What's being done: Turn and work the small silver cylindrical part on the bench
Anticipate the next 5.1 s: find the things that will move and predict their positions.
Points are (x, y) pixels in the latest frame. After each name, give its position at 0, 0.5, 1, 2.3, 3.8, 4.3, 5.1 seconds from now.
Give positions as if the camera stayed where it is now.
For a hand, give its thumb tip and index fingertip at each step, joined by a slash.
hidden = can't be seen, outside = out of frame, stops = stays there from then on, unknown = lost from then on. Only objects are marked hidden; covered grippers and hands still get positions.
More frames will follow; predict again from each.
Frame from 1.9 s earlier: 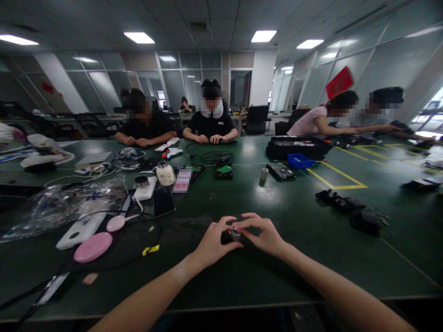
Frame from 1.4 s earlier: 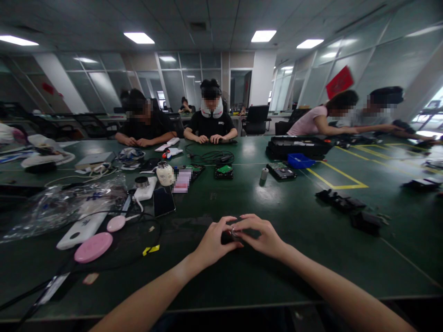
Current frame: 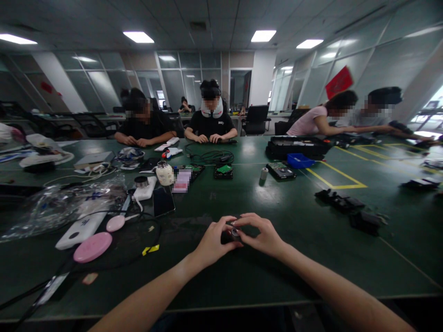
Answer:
right hand: (242, 233)/(234, 226) (243, 234)/(234, 229) (241, 234)/(235, 219) (239, 237)/(241, 232) (240, 232)/(237, 224) (237, 232)/(233, 229) (248, 234)/(244, 226)

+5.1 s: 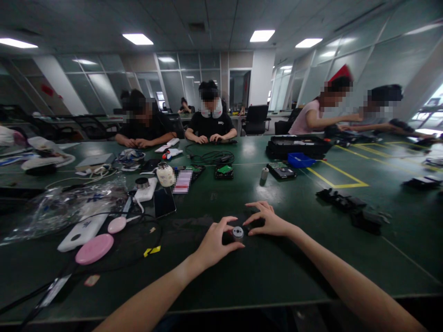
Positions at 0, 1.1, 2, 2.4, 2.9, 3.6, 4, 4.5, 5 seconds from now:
right hand: (250, 235)/(245, 226) (239, 228)/(235, 228) (238, 235)/(236, 231) (238, 234)/(235, 228) (239, 233)/(237, 228) stops

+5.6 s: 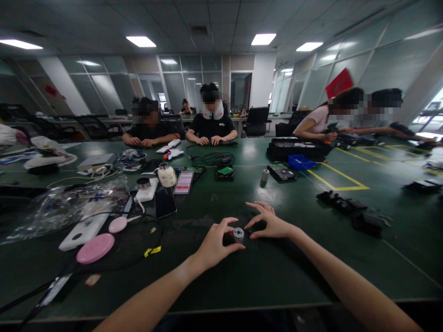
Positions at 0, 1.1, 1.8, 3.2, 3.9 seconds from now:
right hand: (252, 238)/(247, 229) (240, 236)/(234, 232) (237, 233)/(238, 229) (238, 229)/(238, 230) (236, 234)/(240, 230)

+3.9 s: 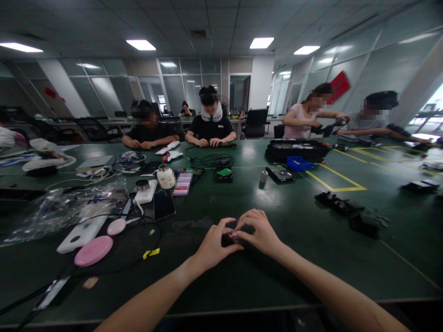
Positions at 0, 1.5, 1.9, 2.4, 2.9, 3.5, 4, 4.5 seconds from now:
left hand: (243, 250)/(237, 222) (243, 251)/(237, 222) (243, 250)/(238, 229) (243, 247)/(237, 229) (242, 244)/(238, 229) (239, 235)/(240, 231) stops
right hand: (234, 235)/(238, 231) (250, 236)/(246, 226) (246, 229)/(245, 227) (239, 231)/(237, 230) (240, 234)/(236, 228) (237, 248)/(235, 235) stops

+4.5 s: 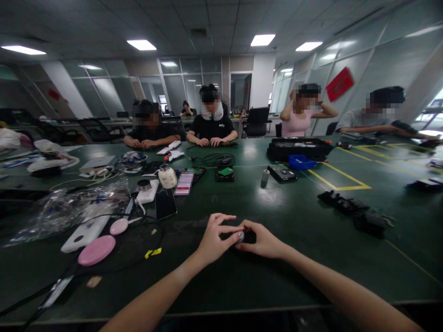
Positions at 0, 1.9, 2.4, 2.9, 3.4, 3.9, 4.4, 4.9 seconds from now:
left hand: (239, 234)/(243, 229) (226, 221)/(227, 220) (234, 223)/(234, 222) (238, 226)/(239, 224) (242, 230)/(243, 229) (240, 232)/(241, 230) (242, 230)/(243, 230) (226, 227)/(227, 227)

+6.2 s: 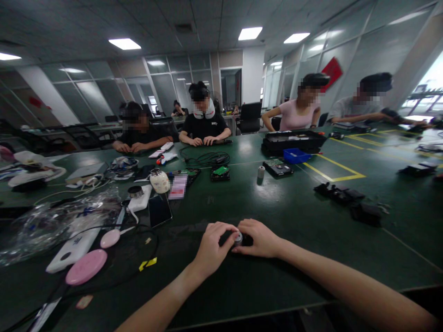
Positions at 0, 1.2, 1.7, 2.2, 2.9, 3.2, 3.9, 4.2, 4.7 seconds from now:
left hand: (237, 234)/(239, 233) (237, 235)/(238, 234) (215, 225)/(217, 224) (222, 226)/(224, 225) (237, 236)/(239, 234) (236, 236)/(237, 234) (235, 236)/(239, 234) (225, 224)/(228, 222) (216, 227)/(217, 224)

